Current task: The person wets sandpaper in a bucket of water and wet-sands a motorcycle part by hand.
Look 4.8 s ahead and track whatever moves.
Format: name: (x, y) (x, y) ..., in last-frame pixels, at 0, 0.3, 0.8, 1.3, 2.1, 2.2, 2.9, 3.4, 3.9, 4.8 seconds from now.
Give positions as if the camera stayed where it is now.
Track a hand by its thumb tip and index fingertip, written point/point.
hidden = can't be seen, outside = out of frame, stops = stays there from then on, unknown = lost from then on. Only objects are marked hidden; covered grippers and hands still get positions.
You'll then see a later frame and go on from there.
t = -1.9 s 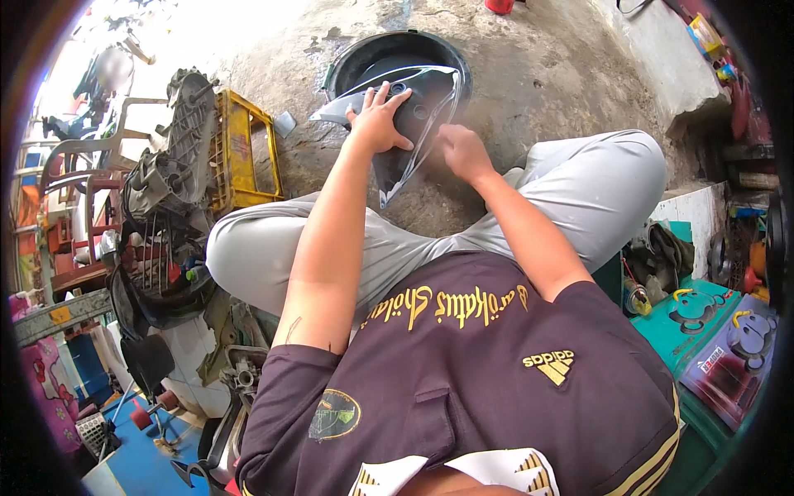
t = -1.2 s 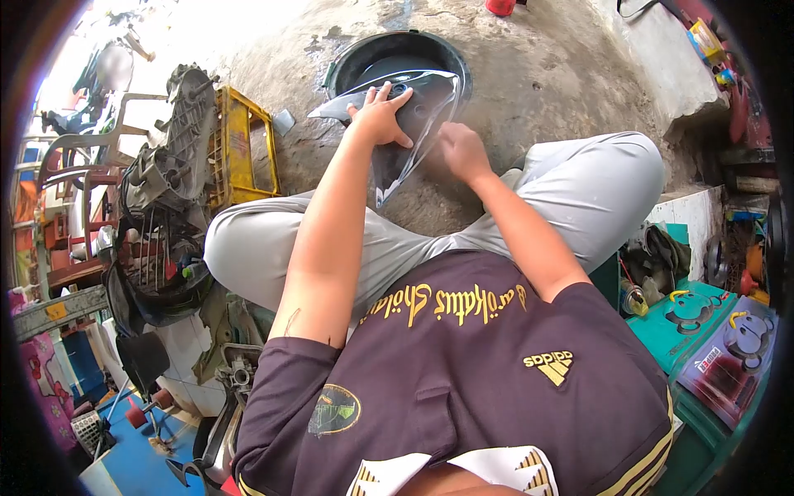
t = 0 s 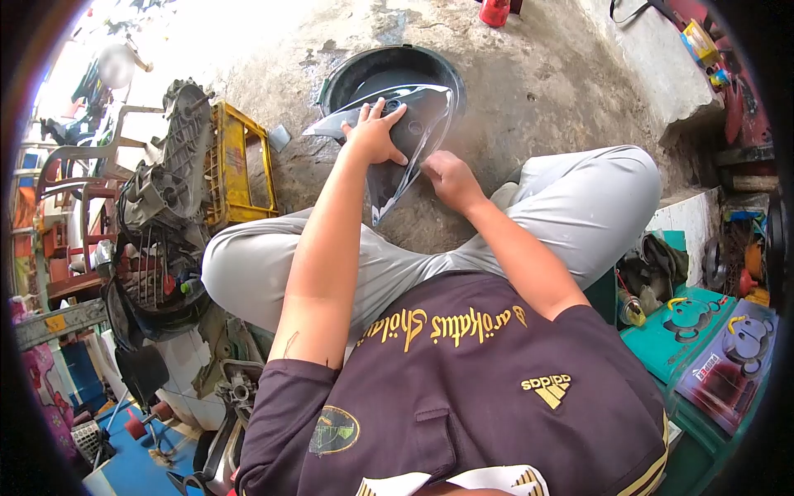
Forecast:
right hand: (431, 166)/(428, 164) (432, 163)/(431, 161) (429, 168)/(430, 167) (426, 170)/(427, 168) (427, 169)/(427, 167) (440, 154)/(441, 151) (429, 167)/(433, 168) (438, 153)/(440, 155) (436, 153)/(439, 155) (431, 160)/(433, 159)

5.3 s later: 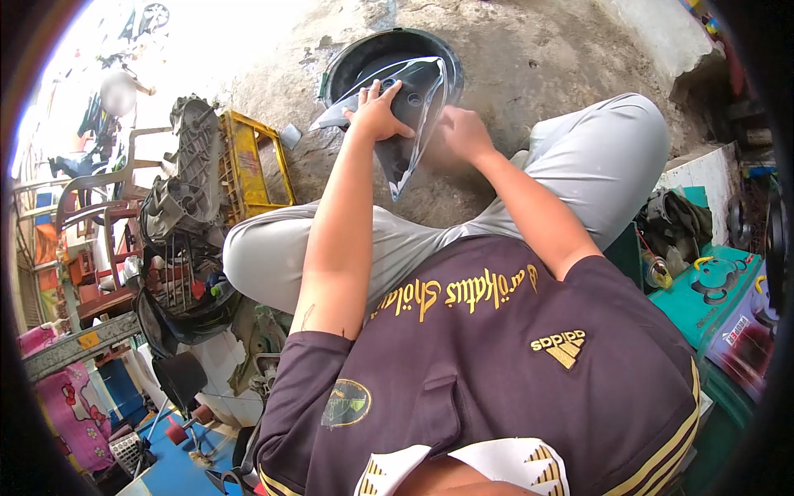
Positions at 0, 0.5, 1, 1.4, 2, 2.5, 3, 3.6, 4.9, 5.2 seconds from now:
right hand: (442, 124)/(444, 123) (432, 133)/(434, 132) (437, 123)/(440, 122) (429, 142)/(430, 140) (436, 130)/(438, 129) (432, 134)/(435, 131) (432, 130)/(437, 127) (434, 127)/(438, 125) (435, 129)/(441, 127) (430, 135)/(436, 133)

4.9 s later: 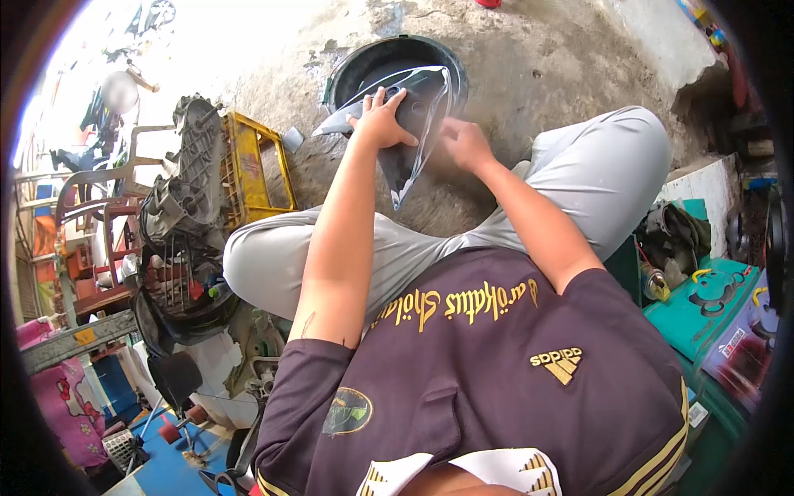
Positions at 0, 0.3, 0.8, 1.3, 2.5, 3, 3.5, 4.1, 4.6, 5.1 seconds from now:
right hand: (438, 138)/(445, 137) (434, 144)/(439, 142) (443, 133)/(448, 132) (439, 137)/(444, 136) (430, 150)/(436, 148) (425, 166)/(430, 162) (430, 160)/(432, 157) (433, 165)/(434, 161) (432, 161)/(436, 159) (434, 158)/(436, 157)

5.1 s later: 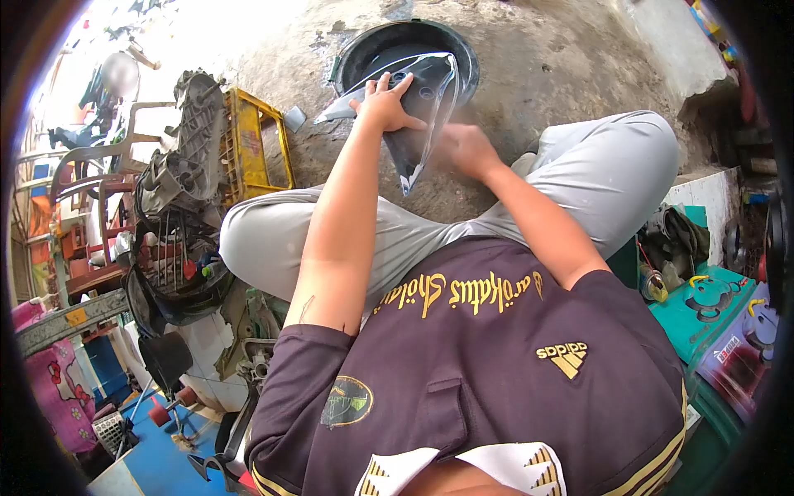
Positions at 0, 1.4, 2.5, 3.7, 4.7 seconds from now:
right hand: (442, 142)/(444, 141) (444, 127)/(448, 126) stops

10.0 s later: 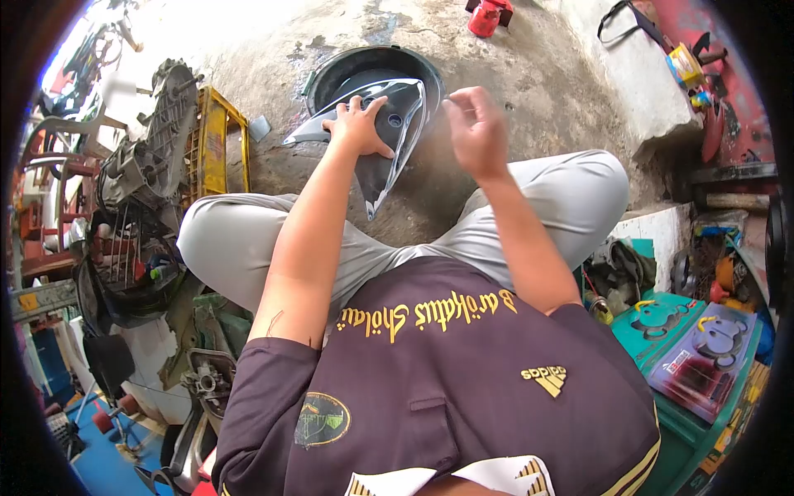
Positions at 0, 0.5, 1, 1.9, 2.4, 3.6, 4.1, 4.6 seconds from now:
dark gray V-shaped motorcycle body panel: (386, 120) (387, 122) (367, 113) (376, 105) (368, 102) (373, 101) (376, 101) hidden
small piece of sandpaper: hidden (455, 40) (469, 93) (472, 103) (460, 91) hidden hidden hidden
left hand: (389, 159)/(383, 99) (404, 131)/(378, 97) (394, 112)/(372, 89) (386, 95)/(382, 81) (381, 104)/(373, 85) (388, 123)/(370, 84) (388, 124)/(371, 84) unknown
right hand: (448, 103)/(454, 99) (456, 44)/(455, 34) (471, 97)/(461, 87) (478, 104)/(463, 98) (465, 94)/(459, 92) (394, 94)/(389, 93) (403, 109)/(396, 111) (396, 101)/(395, 101)

